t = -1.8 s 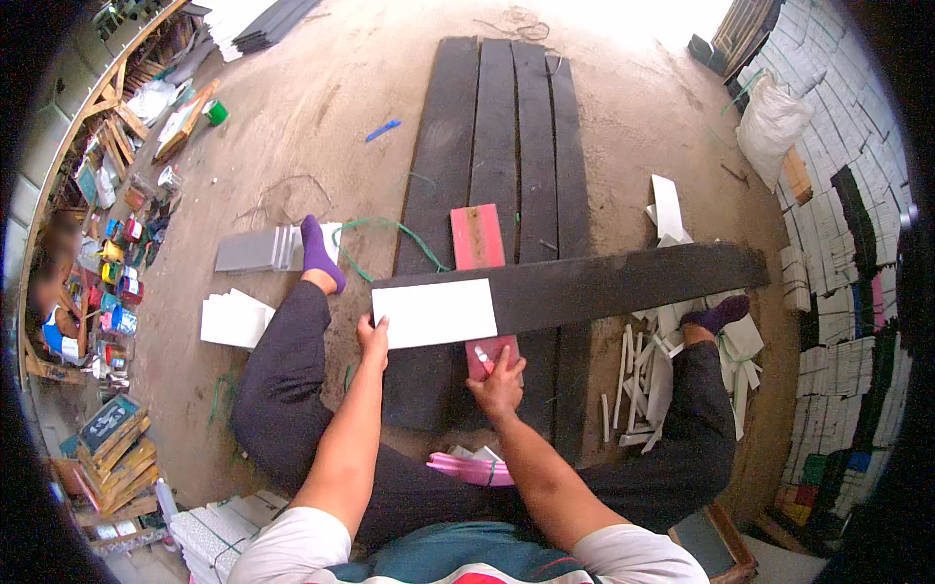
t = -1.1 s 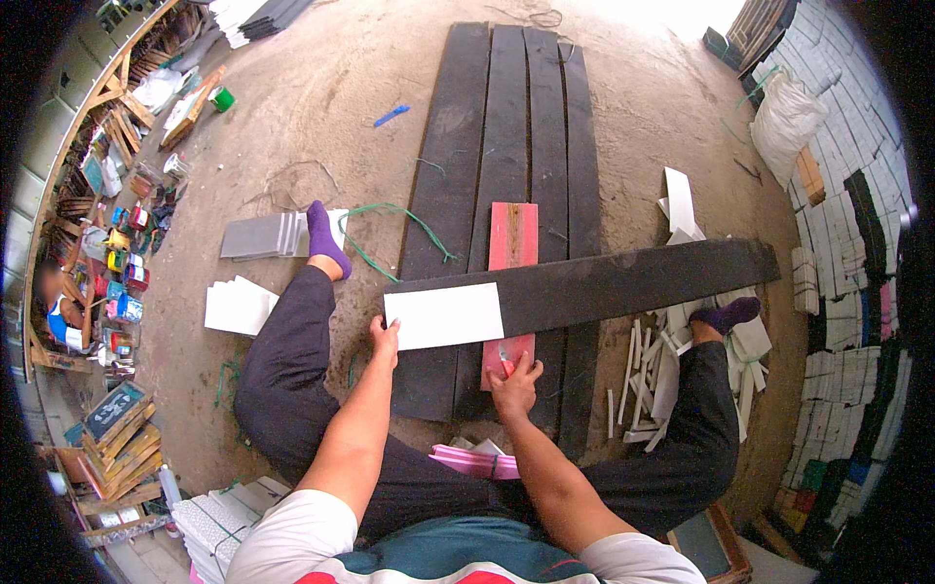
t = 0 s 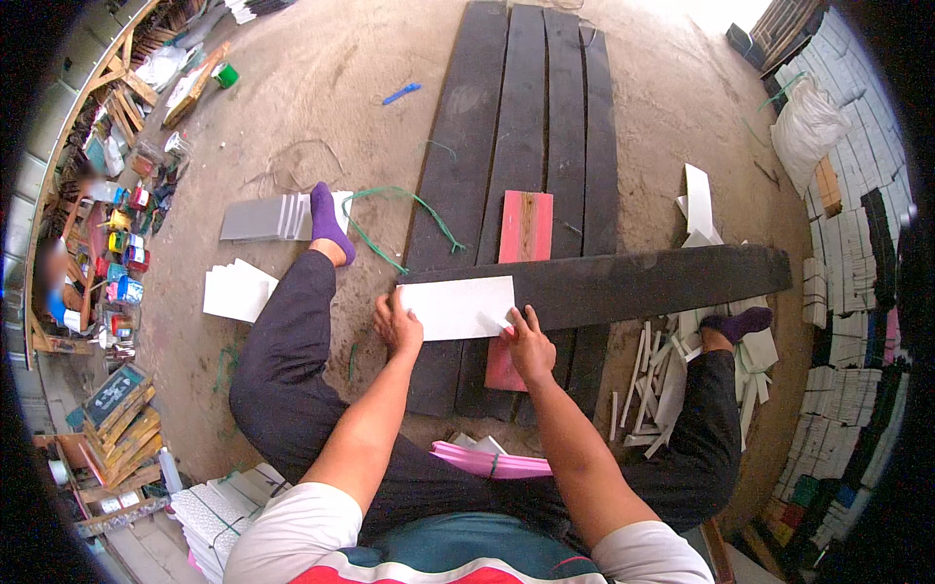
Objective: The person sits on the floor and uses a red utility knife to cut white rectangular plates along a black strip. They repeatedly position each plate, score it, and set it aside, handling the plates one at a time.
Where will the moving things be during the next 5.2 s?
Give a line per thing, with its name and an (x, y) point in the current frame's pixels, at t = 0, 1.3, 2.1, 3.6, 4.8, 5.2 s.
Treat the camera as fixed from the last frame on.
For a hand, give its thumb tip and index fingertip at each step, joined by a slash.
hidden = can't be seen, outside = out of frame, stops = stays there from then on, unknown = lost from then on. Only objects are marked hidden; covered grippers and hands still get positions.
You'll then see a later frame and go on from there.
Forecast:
red utility knife: (513, 323) (511, 326) (522, 300) (518, 310) (522, 284) (515, 282)
left hand: (409, 311)/(406, 293) (468, 324)/(485, 297) (488, 332)/(500, 290) (411, 313)/(402, 293) (485, 331)/(498, 299) (481, 329)/(496, 296)
right hand: (507, 335)/(516, 314) (507, 335)/(517, 312) (519, 315)/(526, 307) (513, 321)/(523, 314) (522, 305)/(527, 277) (513, 304)/(519, 273)

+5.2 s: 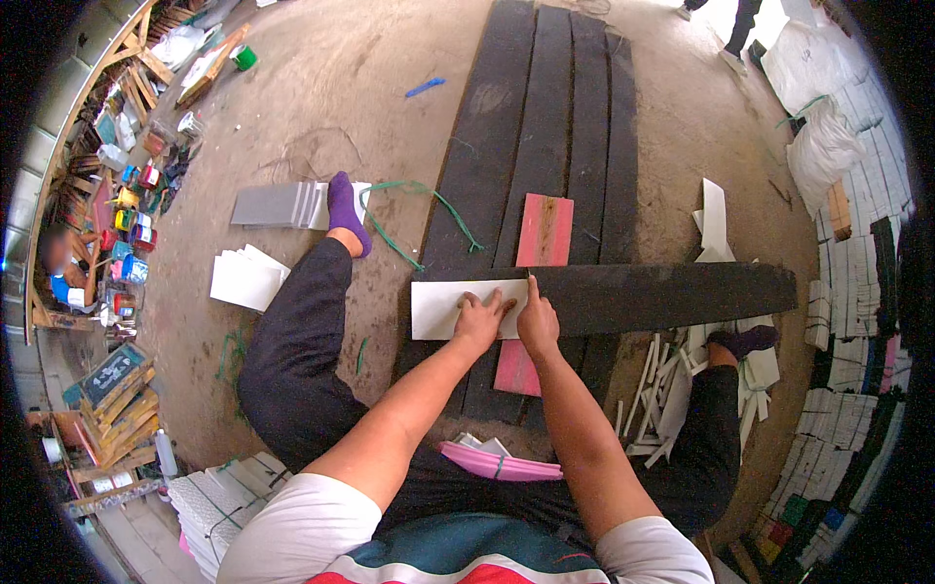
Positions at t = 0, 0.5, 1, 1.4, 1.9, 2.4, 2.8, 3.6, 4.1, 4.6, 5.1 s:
red utility knife: (530, 285) (532, 305) (531, 344) (533, 350) (530, 284) (525, 279) (529, 294) (531, 348) (532, 279) (529, 282) (533, 332)
right hand: (527, 306)/(535, 276) (527, 328)/(535, 299) (528, 365)/(536, 336) (533, 377)/(538, 345) (533, 308)/(536, 276) (523, 302)/(531, 273) (525, 315)/(534, 291) (534, 375)/(537, 344) (532, 302)/(536, 272) (524, 302)/(533, 275) (529, 353)/(535, 326)

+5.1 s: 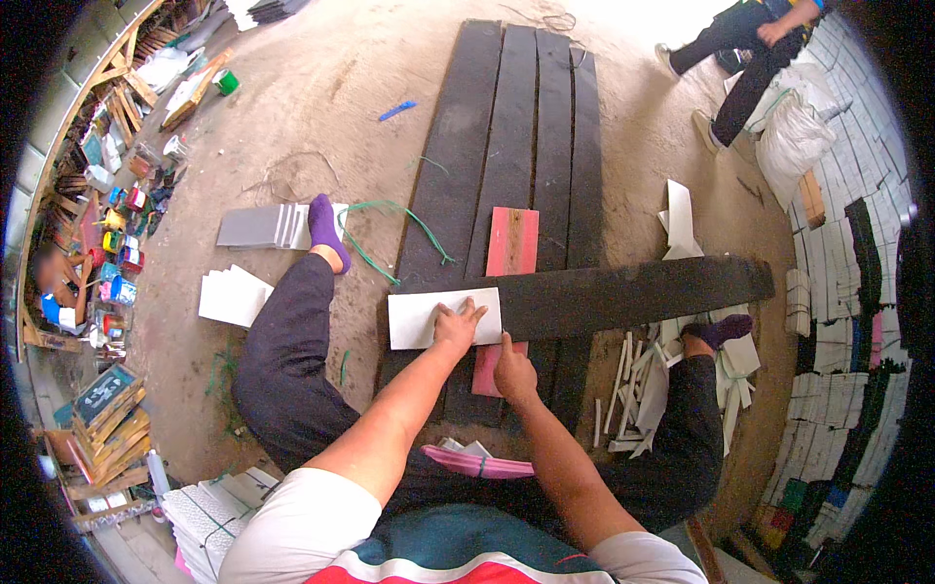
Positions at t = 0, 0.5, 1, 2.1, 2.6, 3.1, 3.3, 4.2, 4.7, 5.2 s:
white rectangular plate: (444, 318) (441, 317) (440, 319) (496, 293) (509, 279) (504, 275) (501, 274) (396, 211) (364, 226) (424, 220)
red utility knife: (505, 339) (516, 368) (593, 326) (561, 318) (565, 318) (560, 318) (555, 321) (470, 258) (436, 264) (481, 260)
long black strip: (589, 299) (589, 299) (633, 292) (646, 279) stops
short black rectangular piece: hidden hidden (439, 286) (500, 259) (523, 251) (523, 244) (519, 244) (417, 166) (381, 182) (438, 193)
green string: (389, 204) (389, 204) (389, 204) (389, 204) (389, 204) (389, 204) (378, 206) (260, 166) (187, 242) (226, 290)
left hand: (469, 340)/(482, 305) (469, 340)/(478, 303) (468, 354)/(474, 311) (426, 263)/(420, 269) (444, 264)/(436, 268) (431, 273)/(440, 254) (434, 269)/(436, 256) (205, 174)/(205, 181) (144, 312)/(140, 313) (305, 235)/(296, 242)
right hand: (503, 359)/(508, 333) (517, 385)/(525, 362) (578, 316)/(578, 329) (539, 323)/(544, 324) (543, 317)/(547, 320) (540, 314)/(543, 319) (535, 316)/(539, 319) (444, 257)/(450, 264) (409, 265)/(417, 268) (457, 253)/(460, 262)

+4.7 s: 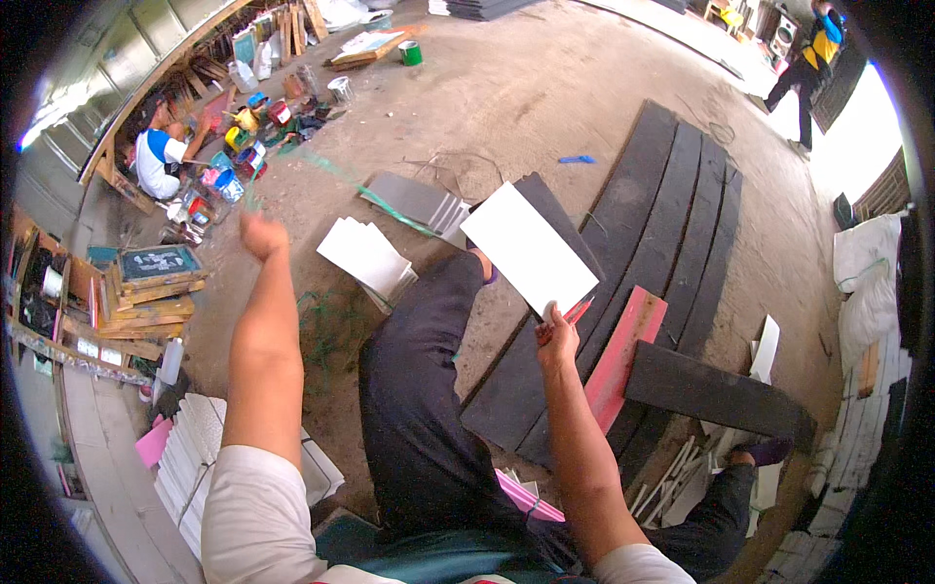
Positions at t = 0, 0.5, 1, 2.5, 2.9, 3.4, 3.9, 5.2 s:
white rectangular plate: (529, 251) (575, 269) (582, 308) (567, 351) stops
red utility knife: (576, 312) (606, 325) (616, 357) (712, 561) (653, 560) (644, 550) (631, 547) (795, 414)
short black rectangular piece: (557, 219) (593, 251) (597, 258) stops
green string: (343, 178) (365, 241) stops
black slide sandal: hidden hidden hidden (670, 580) (627, 549) (608, 545) (591, 540) (789, 406)
black slide sandal: hidden hidden hidden outside outside outside (582, 572) (828, 484)
left hand: (264, 217)/(257, 215) (463, 232)/(449, 234) (570, 327)/(566, 330) (729, 556)/(721, 549) (665, 560)/(665, 547) (654, 549)/(654, 538) (643, 543)/(644, 532) (792, 438)/(786, 422)
right hand: (554, 304)/(556, 309) (589, 310)/(587, 319) (609, 353)/(604, 358) (726, 562)/(724, 555) (624, 541)/(637, 550) (600, 534)/(613, 540) (545, 535)/(561, 534) (800, 423)/(808, 424)

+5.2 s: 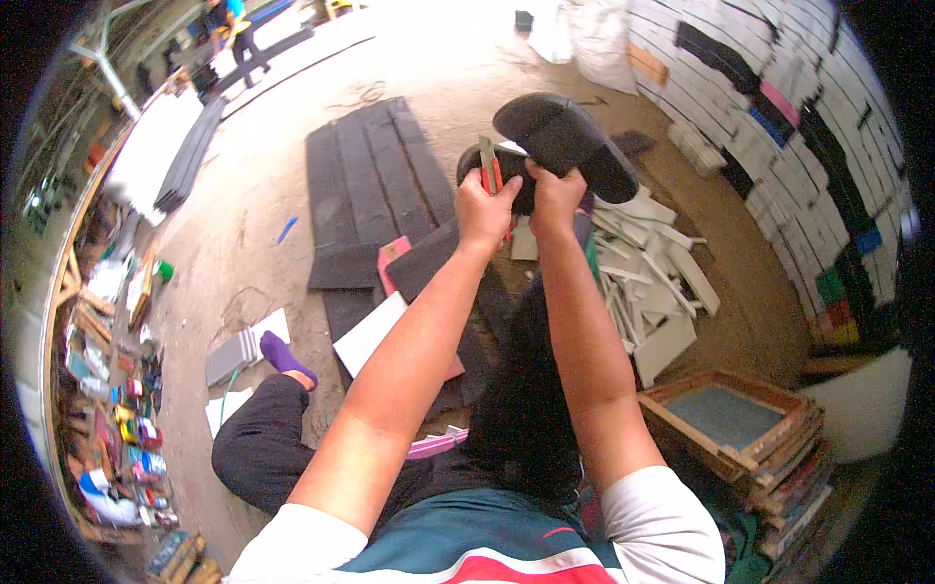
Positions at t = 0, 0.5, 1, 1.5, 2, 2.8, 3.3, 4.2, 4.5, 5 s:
white rectangular plate: (371, 334) (371, 334) (371, 334) (371, 334) (371, 334) (371, 334) (371, 334) (389, 336) (386, 344) (433, 263)
red utility knife: (491, 169) (298, 289) (271, 339) (281, 352) (395, 325) (455, 326) (442, 341) (426, 314) (423, 315) (487, 241)
black slide sandal: (494, 172) (313, 298) (292, 355) (289, 358) (271, 356) (271, 356) (271, 356) hidden hidden hidden
black slide sandal: (567, 143) (309, 273) (294, 299) (316, 309) (485, 277) (514, 288) (514, 288) hidden hidden hidden
left hand: (516, 179)/(498, 182) (309, 293)/(298, 295) (280, 347)/(273, 346) (292, 359)/(280, 346) (394, 323)/(396, 342) (409, 336)/(417, 341) (410, 345)/(417, 350) (379, 369)/(366, 375) (364, 371)/(367, 377) (396, 309)/(398, 313)
right hand: (528, 163)/(541, 153) (340, 274)/(343, 277) (326, 309)/(330, 313) (348, 311)/(346, 320) (498, 280)/(492, 287) (447, 344)/(456, 334) (440, 356)/(449, 345) (420, 331)/(435, 316) (414, 327)/(425, 321) (469, 248)/(478, 249)

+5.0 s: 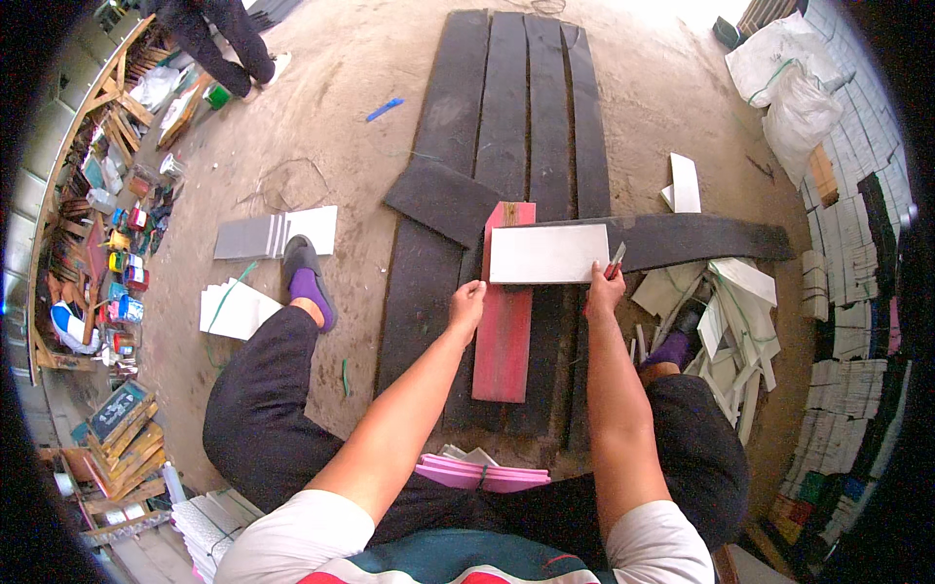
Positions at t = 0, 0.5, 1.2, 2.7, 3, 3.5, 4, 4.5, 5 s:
white rectangular plate: (549, 254) (564, 255) (504, 324) (485, 326) (484, 326) (485, 326) (481, 325) (457, 327) (481, 306)
red utility knife: (615, 263) (622, 263) (562, 322) (548, 317) (545, 317) (540, 316) (543, 317) (627, 308) (697, 242)
long black strip: (646, 241) (644, 243) (613, 279) (596, 287) (596, 287) (595, 287) (594, 285) (585, 278) (626, 230)
left hand: (481, 282)/(478, 282) (510, 270)/(497, 265) (439, 320)/(446, 318) (432, 333)/(451, 333) (432, 334)/(451, 334) (431, 335)/(449, 333) (437, 332)/(441, 329) (406, 337)/(410, 336) (428, 321)/(434, 320)
right hand: (594, 259)/(600, 263) (606, 267)/(624, 266) (546, 327)/(572, 317) (534, 320)/(557, 328) (533, 320)/(552, 324) (530, 320)/(549, 316) (534, 319)/(556, 319) (631, 278)/(637, 283) (677, 232)/(695, 228)

